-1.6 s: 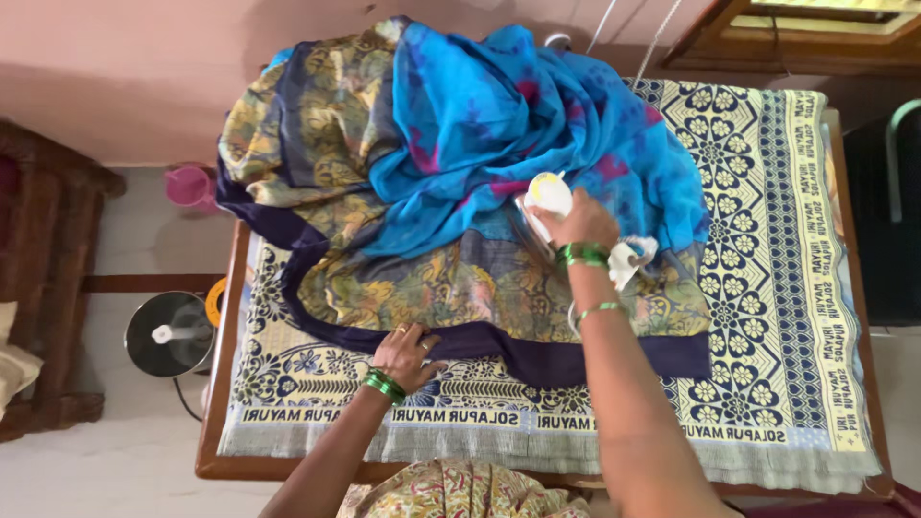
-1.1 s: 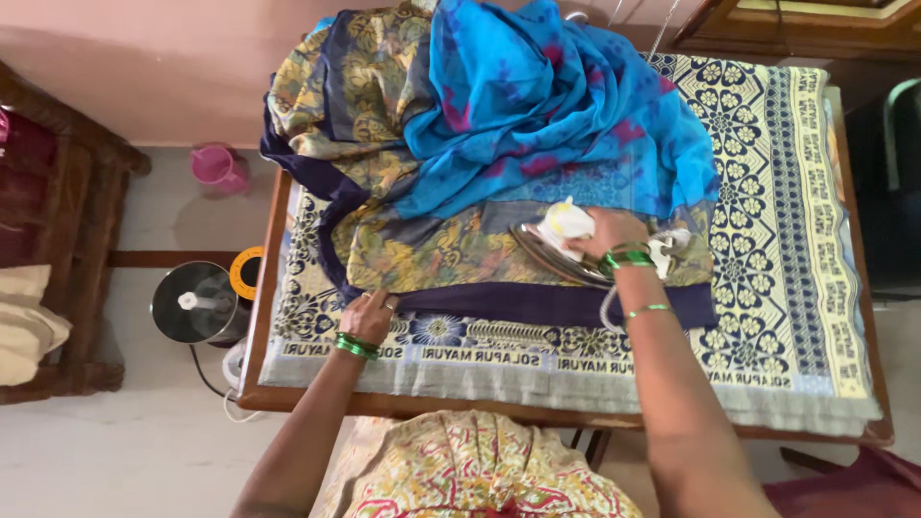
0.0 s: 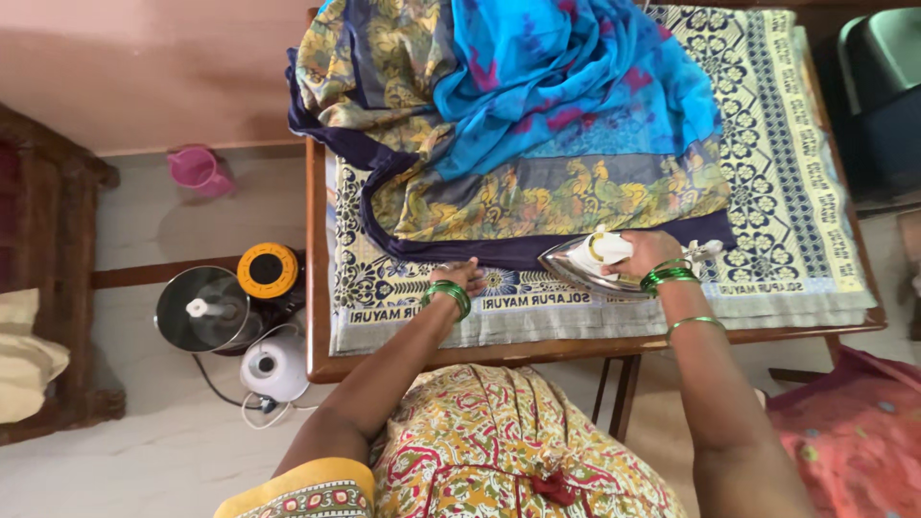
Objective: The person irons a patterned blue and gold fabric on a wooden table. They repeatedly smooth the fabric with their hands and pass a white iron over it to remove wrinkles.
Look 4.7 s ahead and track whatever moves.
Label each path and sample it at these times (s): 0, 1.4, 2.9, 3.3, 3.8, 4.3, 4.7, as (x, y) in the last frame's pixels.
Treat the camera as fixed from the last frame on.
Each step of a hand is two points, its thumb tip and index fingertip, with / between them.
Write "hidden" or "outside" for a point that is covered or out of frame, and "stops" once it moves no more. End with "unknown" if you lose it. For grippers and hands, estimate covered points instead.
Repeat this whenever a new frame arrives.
white electric iron: (604, 262) (575, 262) (557, 257) (517, 258) (506, 256) (448, 253) (509, 254)
left hand: (475, 260)/(475, 265) (429, 268)/(420, 281) (416, 279)/(418, 274) (414, 274)/(414, 271) (401, 265)/(406, 261) (360, 248)/(359, 251) (367, 248)/(365, 247)
right hand: (600, 276)/(624, 239) (574, 274)/(593, 245) (571, 260)/(573, 237) (521, 264)/(533, 245) (506, 267)/(522, 243) (450, 262)/(462, 241) (510, 266)/(526, 244)

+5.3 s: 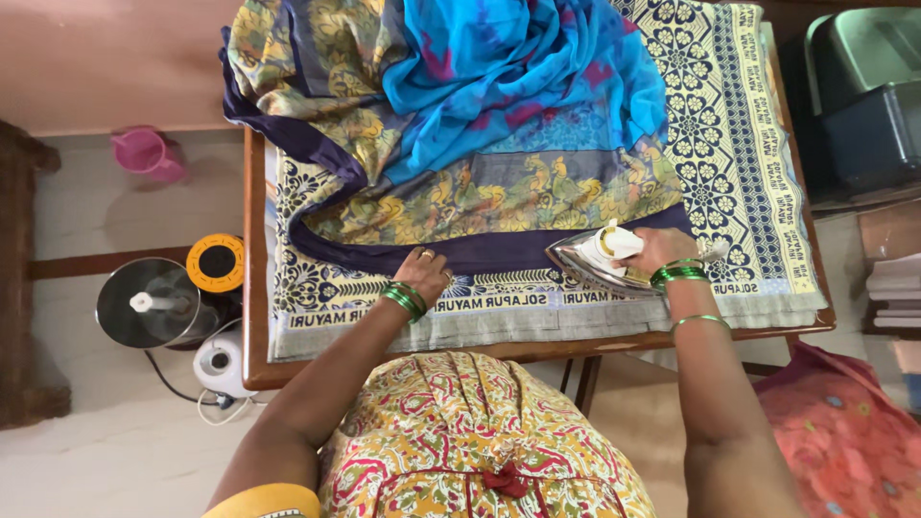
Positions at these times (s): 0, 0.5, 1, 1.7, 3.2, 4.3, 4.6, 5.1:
white electric iron: (612, 256) (573, 268) (540, 264) (513, 242) (467, 110) (588, 290) (583, 284) (548, 286)
blue and gold patterned sari: (458, 112) (454, 118) (462, 121) (471, 95) (436, 101) (453, 114) (460, 113) (468, 118)
left hand: (439, 281)/(443, 277) (410, 287)/(418, 276) (393, 276)/(396, 268) (435, 125)/(396, 87) (295, 189)/(281, 168) (400, 274)/(406, 265) (391, 281)/(394, 276) (373, 257)/(371, 242)
right hand: (611, 265)/(636, 240) (575, 275)/(590, 252) (536, 274)/(560, 246) (508, 252)/(529, 227) (454, 108)/(489, 96) (584, 299)/(607, 268) (577, 289)/(605, 269) (547, 299)/(564, 266)

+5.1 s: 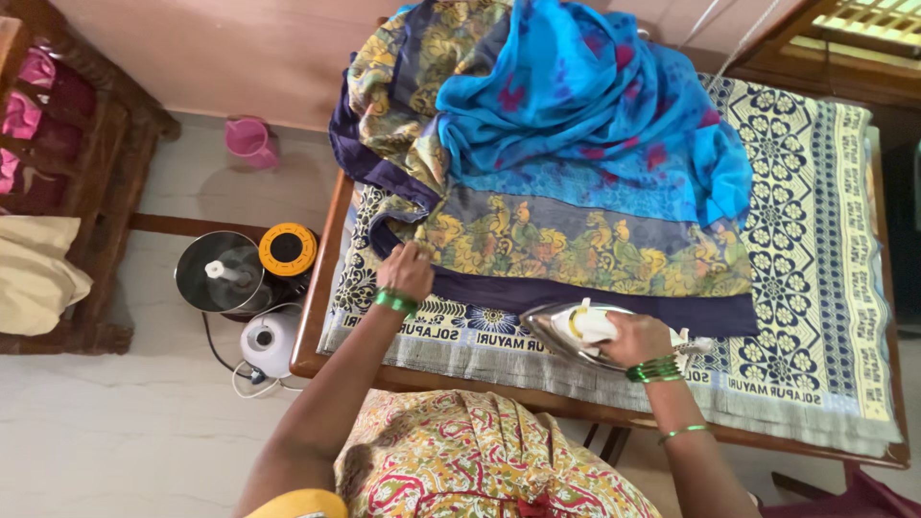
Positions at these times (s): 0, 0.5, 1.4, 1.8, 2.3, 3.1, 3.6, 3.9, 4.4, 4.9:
white electric iron: (587, 332) (599, 317) (518, 291) (515, 288) (515, 296) (476, 283) (497, 287) (579, 302) (630, 319) (596, 312)
left hand: (429, 268)/(430, 254) (408, 226)/(399, 223) (429, 275)/(403, 262) (404, 274)/(411, 265) (404, 282)/(409, 275) (400, 286)/(406, 279) (388, 277)/(402, 252) (388, 277)/(403, 254) (455, 291)/(461, 285) (467, 301)/(469, 296)
right hand: (584, 344)/(606, 317) (593, 320)/(624, 307) (512, 303)/(544, 282) (509, 299)/(535, 271) (513, 306)/(533, 280) (471, 291)/(497, 271) (494, 298)/(517, 274) (577, 317)/(606, 293) (623, 332)/(652, 302) (592, 317)/(628, 308)

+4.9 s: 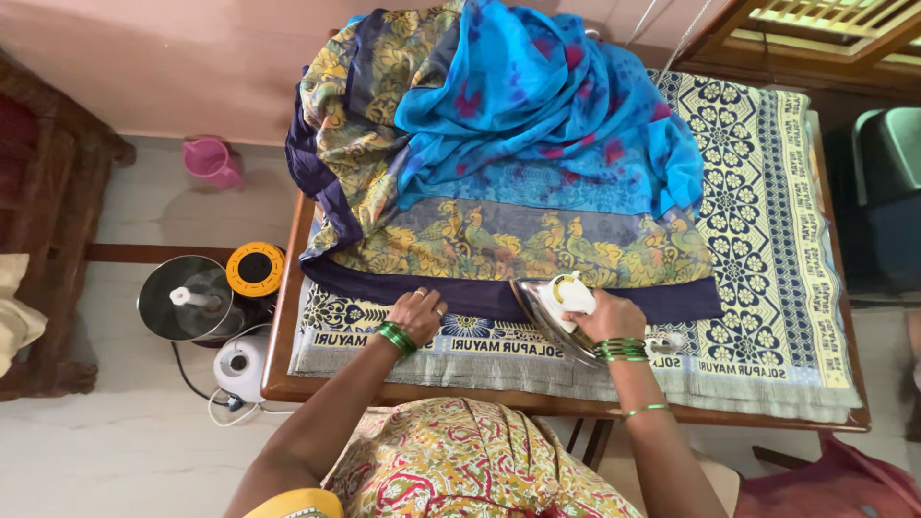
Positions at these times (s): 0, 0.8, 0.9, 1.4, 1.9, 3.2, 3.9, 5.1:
white electric iron: (566, 311) (552, 314) (551, 312) (552, 314) (550, 317) (547, 281) (494, 291) (532, 299)
blue and gold patterned sari: (501, 163) (480, 165) (479, 165) (487, 165) (499, 160) stops
left hand: (438, 311)/(440, 306) (438, 314)/(437, 313) (439, 311)/(436, 309) (450, 309)/(449, 306) (442, 299)/(444, 292) (446, 294)/(440, 302) (384, 291)/(379, 298) (440, 294)/(427, 263)
right hand: (562, 316)/(596, 304) (548, 329)/(568, 296) (548, 328)/(568, 295) (552, 327)/(570, 298) (544, 330)/(573, 306) (539, 288)/(567, 261) (488, 297)/(509, 277) (534, 305)/(555, 289)

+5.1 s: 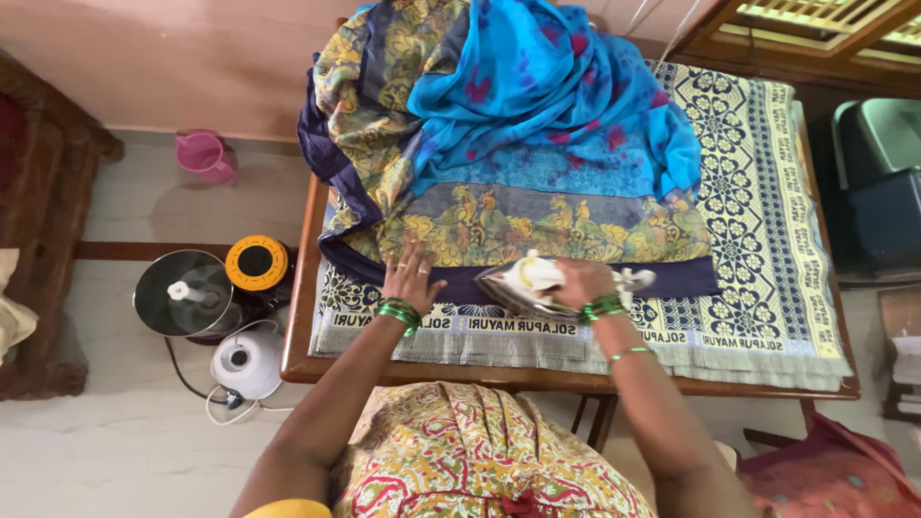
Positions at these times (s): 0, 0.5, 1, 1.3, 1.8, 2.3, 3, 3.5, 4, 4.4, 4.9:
white electric iron: (537, 283) (590, 278) (547, 270) (549, 265) (567, 260) (574, 174) (500, 263) (467, 174) (461, 222) (541, 266) (617, 301)
blue and gold patterned sari: (504, 150) (503, 148) (483, 143) (483, 139) (473, 147) (495, 140) (497, 139) (492, 115) (487, 125) (496, 149) (498, 149)
left hand: (445, 281)/(432, 250) (438, 294)/(422, 254) (478, 228)/(484, 210) (510, 186)/(521, 167) (560, 108)/(556, 114) (509, 130)/(510, 112) (417, 93)/(416, 93) (404, 103)/(398, 96) (401, 174)/(393, 176) (447, 325)/(444, 307) (422, 293)/(423, 294)
right hand: (539, 289)/(559, 274) (586, 280)/(621, 273) (539, 271)/(567, 260) (541, 273)/(564, 257) (563, 272)/(576, 255) (569, 172)/(600, 176) (490, 273)/(507, 247) (460, 175)/(483, 163) (454, 229)/(473, 211) (535, 278)/(560, 254) (630, 302)/(644, 294)

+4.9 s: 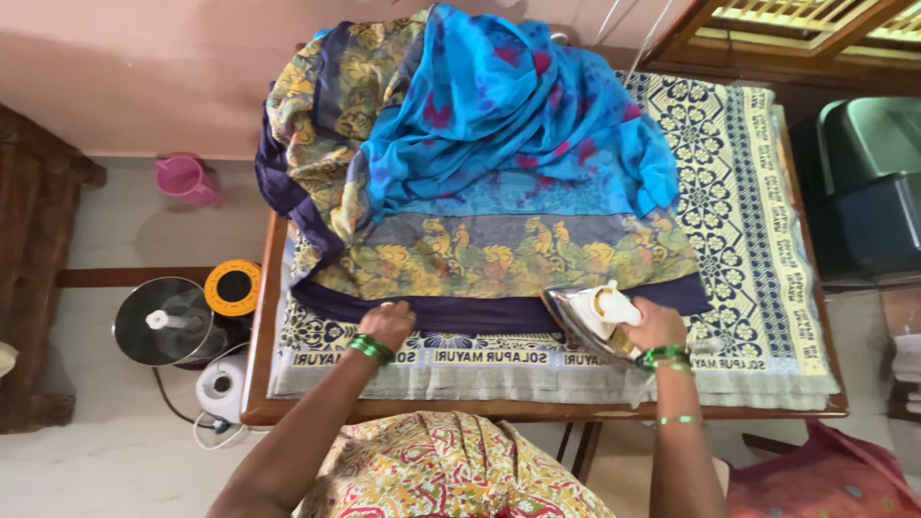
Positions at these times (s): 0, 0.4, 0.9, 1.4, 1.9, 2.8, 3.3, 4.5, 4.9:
white electric iron: (604, 318) (669, 335) (604, 341) (574, 317) (540, 336) (493, 317) (434, 318) (562, 321) (497, 324)
left hand: (405, 321)/(407, 320) (423, 325)/(432, 315) (411, 330)/(412, 324) (388, 320)/(385, 325) (398, 326)/(387, 329) (358, 314)/(353, 316) (330, 294)/(317, 288) (406, 362)/(406, 318) (382, 341)/(380, 324)
right hand: (617, 319)/(632, 309) (691, 340)/(710, 328) (618, 341)/(628, 328) (589, 310)/(595, 298) (553, 328)/(560, 319) (503, 314)/(511, 299) (452, 305)/(454, 299) (574, 307)/(586, 293) (503, 321)/(519, 307)

